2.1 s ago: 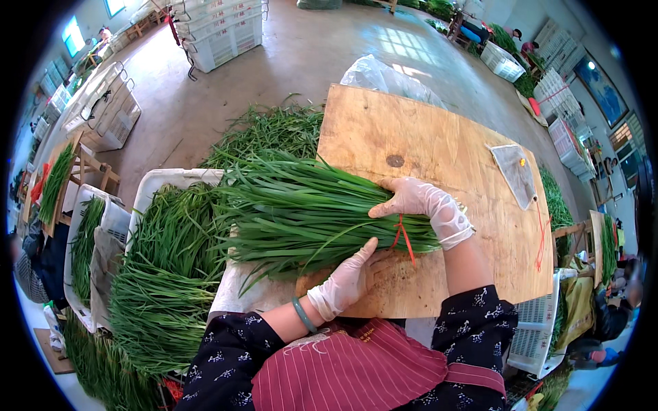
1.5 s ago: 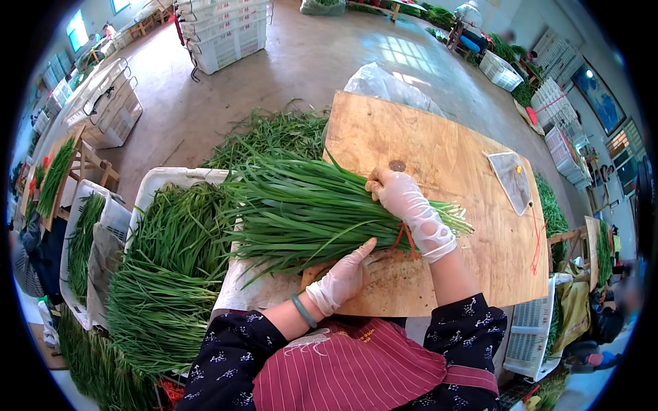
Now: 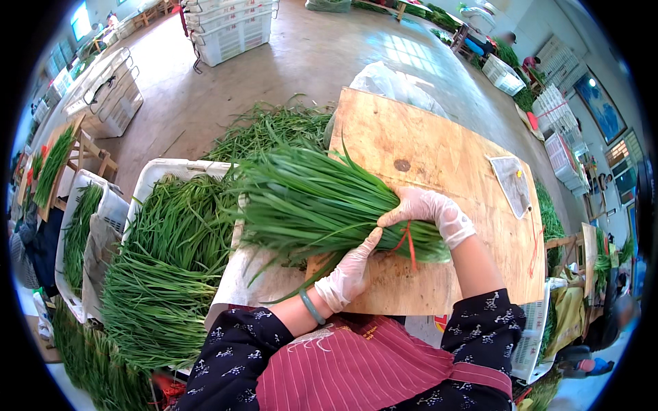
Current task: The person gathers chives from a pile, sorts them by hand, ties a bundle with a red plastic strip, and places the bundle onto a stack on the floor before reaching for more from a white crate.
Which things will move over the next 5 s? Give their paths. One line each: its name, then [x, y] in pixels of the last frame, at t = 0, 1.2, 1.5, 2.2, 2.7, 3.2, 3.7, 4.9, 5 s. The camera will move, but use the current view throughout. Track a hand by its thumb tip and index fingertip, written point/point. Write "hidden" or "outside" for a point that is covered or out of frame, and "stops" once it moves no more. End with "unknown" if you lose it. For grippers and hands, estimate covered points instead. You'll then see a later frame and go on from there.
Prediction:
chive bundle tied with red strip: [329, 208] [507, 167] [368, 191] [349, 211] [352, 204] [357, 205] [353, 207] stops
left hand: [378, 230]/[388, 223] [468, 161]/[463, 125] [253, 164]/[252, 142] [384, 236]/[409, 187] [380, 224]/[383, 218] [289, 154]/[292, 124] [377, 234]/[389, 186] [378, 205]/[385, 179] [380, 204]/[388, 182]
right hand: [379, 219]/[376, 187] [462, 160]/[471, 135] [350, 175]/[353, 159] [424, 238]/[414, 179] [417, 237]/[411, 184] [417, 245]/[411, 182] [415, 220]/[409, 190] [401, 224]/[394, 228] [405, 210]/[397, 215]

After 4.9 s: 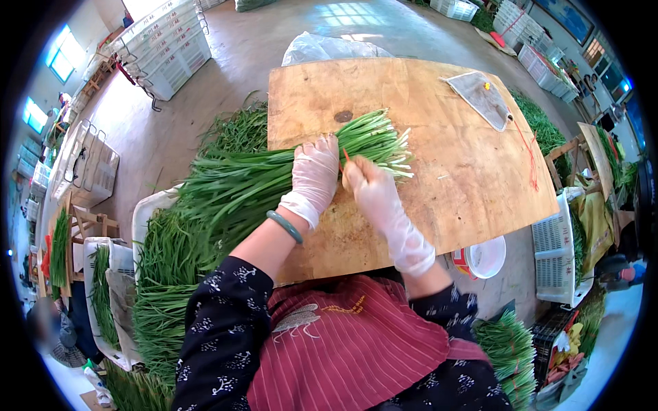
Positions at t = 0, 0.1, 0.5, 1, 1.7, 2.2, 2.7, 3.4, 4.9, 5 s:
chive bundle tied with red strip: [283, 177] [281, 180] [308, 175] [344, 208] [520, 331] outside [479, 393] stops
left hand: [329, 165]/[326, 138] [331, 163]/[330, 140] [317, 158]/[308, 128] [347, 221]/[344, 180] [435, 211]/[454, 185] [416, 81]/[425, 67] [462, 136]/[456, 108] [434, 121]/[433, 101] [366, 161]/[366, 141] [363, 158]/[362, 138]
right hand: [344, 175]/[342, 181] [339, 159]/[334, 166] [363, 213]/[356, 206] [378, 197]/[369, 180] [539, 392]/[545, 374] outside [497, 359]/[502, 375] [491, 370]/[510, 369] [445, 245]/[456, 240] [449, 247]/[462, 243]

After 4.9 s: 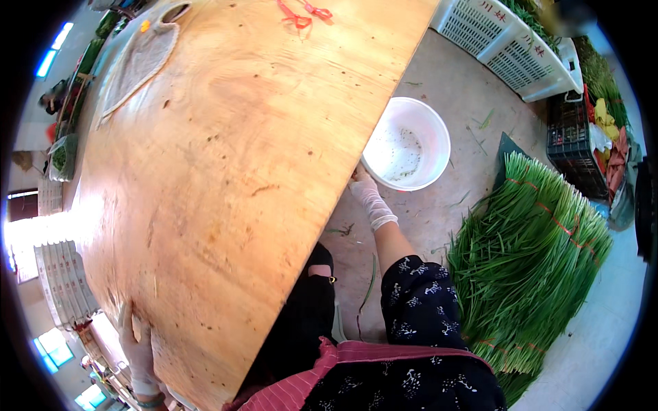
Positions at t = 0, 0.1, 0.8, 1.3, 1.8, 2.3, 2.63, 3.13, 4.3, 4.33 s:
bunch of red plastic strips: hidden hidden hidden hidden [356, 180] [464, 160] outside outside [270, 37] [270, 37]
left hand: [143, 321]/[128, 301] [140, 320]/[126, 302] [145, 328]/[129, 310] [142, 323]/[127, 307] [142, 326]/[127, 308] [146, 322]/[132, 299] [155, 315]/[138, 294] [161, 312]/[141, 292] [146, 322]/[133, 304] [146, 325]/[132, 306]
right hand: [353, 176]/[359, 155] [359, 175]/[370, 152] [351, 143]/[352, 128] [364, 184]/[368, 166] [362, 192]/[365, 190] [452, 185]/[451, 168] unknown

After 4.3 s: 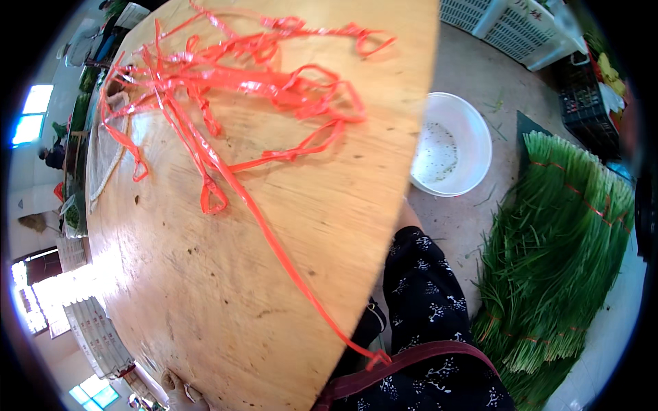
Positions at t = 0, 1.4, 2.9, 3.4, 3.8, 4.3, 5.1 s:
left hand: [190, 388]/[173, 372] [197, 364]/[176, 350] outside outside outside outside outside
right hand: [366, 162]/[374, 153] [266, 348]/[244, 318] [287, 383]/[282, 342] [209, 321]/[215, 283] outside/[233, 404] [293, 353]/[282, 343] [298, 267]/[300, 251]

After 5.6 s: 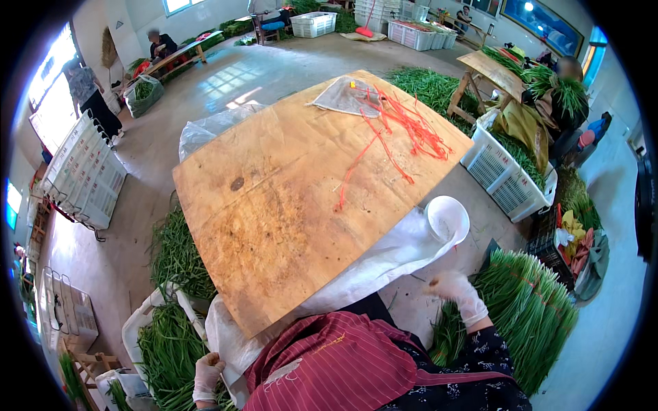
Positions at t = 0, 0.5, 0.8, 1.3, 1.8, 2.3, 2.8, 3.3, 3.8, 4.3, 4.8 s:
bunch of red plastic strips: [413, 125] [413, 125] [406, 119] [398, 123] [398, 123] [398, 123] [398, 123] [398, 123] hidden hidden hidden
single red plastic strip: [356, 162] [356, 162] [356, 162] [351, 200] [352, 193] [293, 249] [293, 249] hidden hidden hidden hidden
white woven sack: [344, 288] [343, 297] [350, 297] [230, 339] stops
left hand: [224, 363]/[223, 358] [231, 371]/[229, 365] [224, 365]/[225, 360] [251, 383]/[250, 375] [290, 401]/[283, 388] outside outside [241, 402]/[242, 396] outside [237, 408]/[236, 403] [234, 409]/[226, 401]
right hand: [423, 277]/[427, 278] [398, 159]/[402, 158] [420, 137]/[422, 138] [359, 144]/[355, 138] [342, 203]/[328, 183] [214, 238]/[202, 222] [219, 389]/[210, 359] [237, 400]/[236, 394] [239, 397]/[210, 368] outside/[206, 397] [220, 387]/[197, 384]

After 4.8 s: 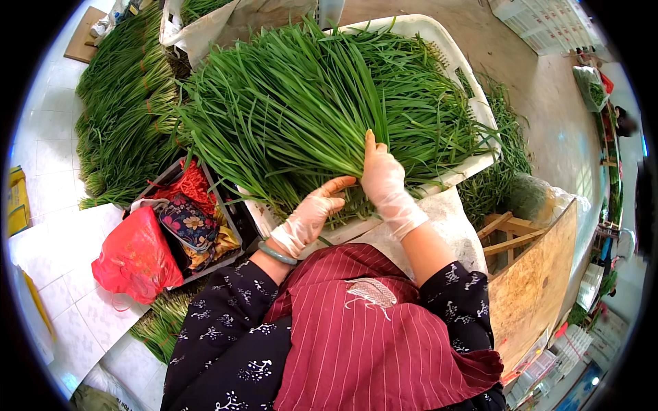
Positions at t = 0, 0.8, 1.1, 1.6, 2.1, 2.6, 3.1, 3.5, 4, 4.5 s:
bunch of loose chives: [303, 113] [280, 116] [293, 119] [271, 124] [283, 118] [278, 114] [278, 113] [280, 114] [276, 109] [300, 105]
left hand: [344, 201]/[350, 178] [290, 183]/[290, 184] [281, 195]/[287, 197] [295, 190]/[312, 188] [286, 196]/[298, 196] [295, 169]/[318, 160] [316, 163]/[329, 167] [313, 159]/[329, 165] [311, 160]/[329, 157] [302, 167]/[324, 156]
right hand: [369, 172]/[375, 133] [319, 198]/[324, 178] [332, 188]/[326, 180] [290, 219]/[309, 176] [332, 178]/[324, 165] [323, 188]/[322, 160] [318, 187]/[311, 158] [327, 186]/[317, 168] [318, 187]/[324, 156] [353, 178]/[345, 156]

